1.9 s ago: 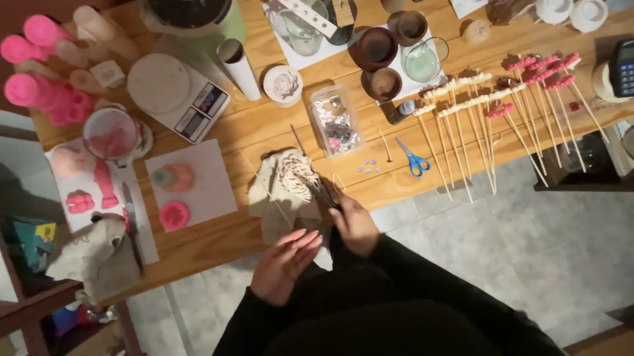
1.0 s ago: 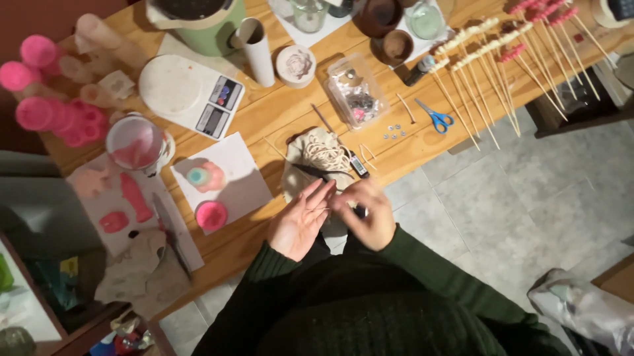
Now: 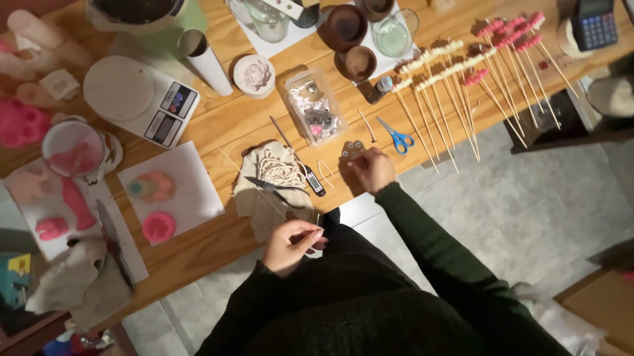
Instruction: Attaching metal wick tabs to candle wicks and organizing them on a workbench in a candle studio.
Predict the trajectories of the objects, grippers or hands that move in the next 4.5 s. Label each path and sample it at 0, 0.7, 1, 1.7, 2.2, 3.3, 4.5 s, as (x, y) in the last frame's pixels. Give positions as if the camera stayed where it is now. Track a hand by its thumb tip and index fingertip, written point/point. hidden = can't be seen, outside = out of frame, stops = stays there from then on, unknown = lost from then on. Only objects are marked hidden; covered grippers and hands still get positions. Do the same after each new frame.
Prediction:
short white candle wick: (318, 223) (319, 221) (316, 217) (330, 208) hidden (327, 242) (350, 275)
small round metal wick tab: hidden hidden (355, 147) (332, 209) (305, 203) (290, 222) (345, 272)
left hand: (319, 238)/(319, 232) (320, 233)/(321, 228) (318, 230)/(318, 224) (329, 217)/(329, 208) (303, 212)/(303, 203) (283, 233)/(288, 219) (334, 277)/(335, 281)
right hand: (353, 165)/(362, 163) (350, 153)/(356, 150) (350, 153)/(358, 150) (337, 213)/(333, 216) (328, 167)/(339, 167) (330, 243)/(324, 238) (348, 278)/(354, 280)

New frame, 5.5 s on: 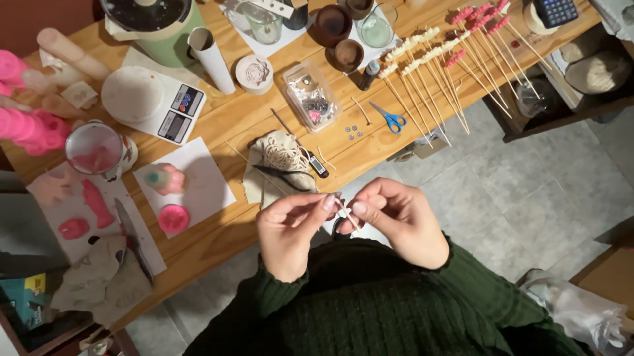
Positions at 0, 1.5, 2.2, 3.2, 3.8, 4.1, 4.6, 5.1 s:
short white candle wick: (348, 215) (257, 228) (258, 223) (326, 245) (360, 246) (363, 249) (369, 251) (374, 245)
small round metal wick tab: (337, 201) (245, 217) (246, 212) (322, 227) (349, 226) (351, 229) (353, 229) (357, 225)
thin metal needle: hidden hidden hidden (306, 198) (369, 235) stops
left hand: (329, 209)/(325, 198) (237, 221)/(239, 219) (238, 217)/(237, 213) (313, 236)/(313, 227) (341, 235)/(343, 222) (345, 239)/(347, 226) (346, 238)/(346, 227) (352, 238)/(348, 224)
right hand: (358, 210)/(355, 211) (314, 169)/(321, 155) (301, 145)/(294, 131) (318, 185)/(314, 186) (383, 234)/(385, 234) stops

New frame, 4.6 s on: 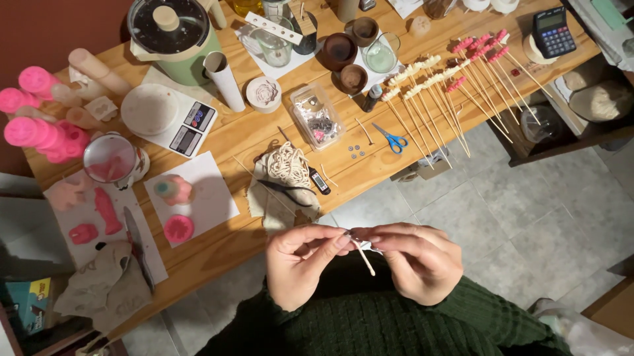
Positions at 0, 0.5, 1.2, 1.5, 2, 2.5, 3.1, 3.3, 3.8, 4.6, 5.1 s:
short white candle wick: (365, 258) (370, 253) (380, 255) (383, 258) (384, 254) (380, 251) (368, 240) (371, 238) (374, 248) (375, 246) (378, 252)
small round metal wick tab: (350, 235) (353, 232) (367, 235) (367, 234) (365, 235) (363, 234) stops
thin metal needle: (367, 243) (366, 242) (385, 244) (385, 245) (380, 244) (378, 243) (369, 243) (373, 240) (378, 237) stops
left hand: (342, 244)/(342, 234) (348, 245)/(345, 230) (362, 246)/(360, 235) (361, 247)/(360, 238) (362, 250)/(358, 237) (360, 248)/(356, 235) (354, 245)/(352, 232) (355, 244)/(350, 232) (360, 246)/(356, 236) stops
right hand: (377, 245)/(379, 244) (378, 244)/(378, 244) (400, 245)/(404, 248) (394, 247)/(401, 249) (392, 245)/(397, 246) (391, 243)/(396, 248) (379, 247)/(384, 246) (391, 239)/(395, 238) stops

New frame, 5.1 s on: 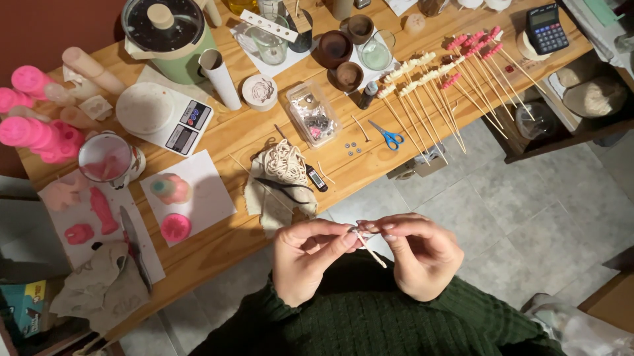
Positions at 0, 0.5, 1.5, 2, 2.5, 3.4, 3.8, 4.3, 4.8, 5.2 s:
short white candle wick: (371, 251) (371, 254) (370, 248) (367, 242) (361, 236) (364, 237) (359, 234) (354, 232) (361, 240) (361, 240)
thin metal needle: (371, 234) (375, 235) (367, 236) (366, 238) (359, 240) (360, 238) (358, 239) (353, 239) (369, 225) (362, 236)
right hand: (384, 234)/(389, 232) (391, 235)/(393, 226) (376, 240)/(380, 237) (380, 236)/(381, 236) (366, 237)/(369, 238) (376, 237)/(379, 237) (370, 239)/(374, 239) (361, 240)/(362, 240) (379, 228)/(386, 215) (375, 230)/(381, 225)

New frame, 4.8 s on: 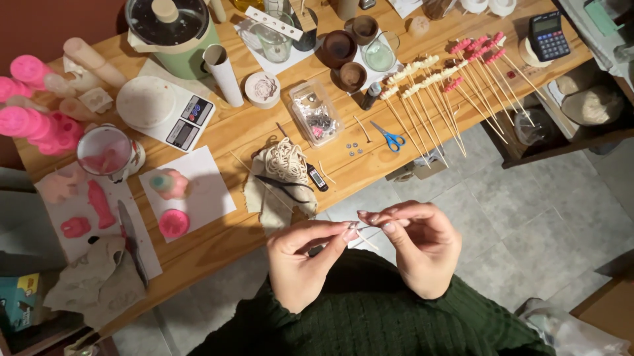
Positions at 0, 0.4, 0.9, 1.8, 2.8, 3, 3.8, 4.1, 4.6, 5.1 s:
thin metal needle: (375, 225) (367, 236) (363, 237) (370, 233) (364, 239) (367, 238) (366, 239) (371, 237) (368, 237) (359, 241)
right hand: (385, 229)/(393, 216) (381, 231)/(387, 226) (378, 229)/(383, 229) (378, 223)/(386, 215) (376, 227)/(383, 224) (376, 225)/(385, 221) (377, 228)/(383, 226) (382, 227)/(389, 219) (373, 226)/(384, 220) (368, 233)/(372, 232)

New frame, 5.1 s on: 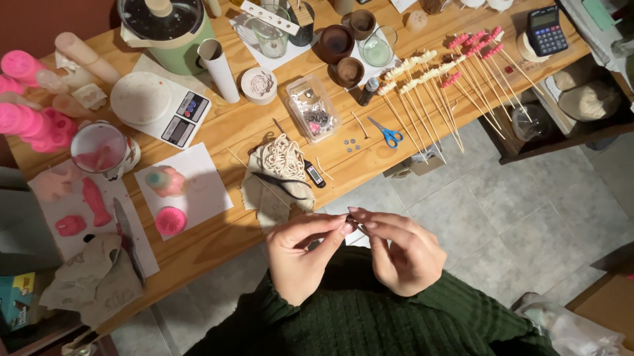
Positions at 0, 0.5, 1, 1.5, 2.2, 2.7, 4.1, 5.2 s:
right hand: (368, 229)/(371, 229) (374, 227)/(380, 229) (363, 227)/(371, 230) (362, 226)/(368, 228) (376, 221)/(386, 218) (371, 224)/(378, 224) (370, 220)/(377, 211) (361, 223)/(370, 220)

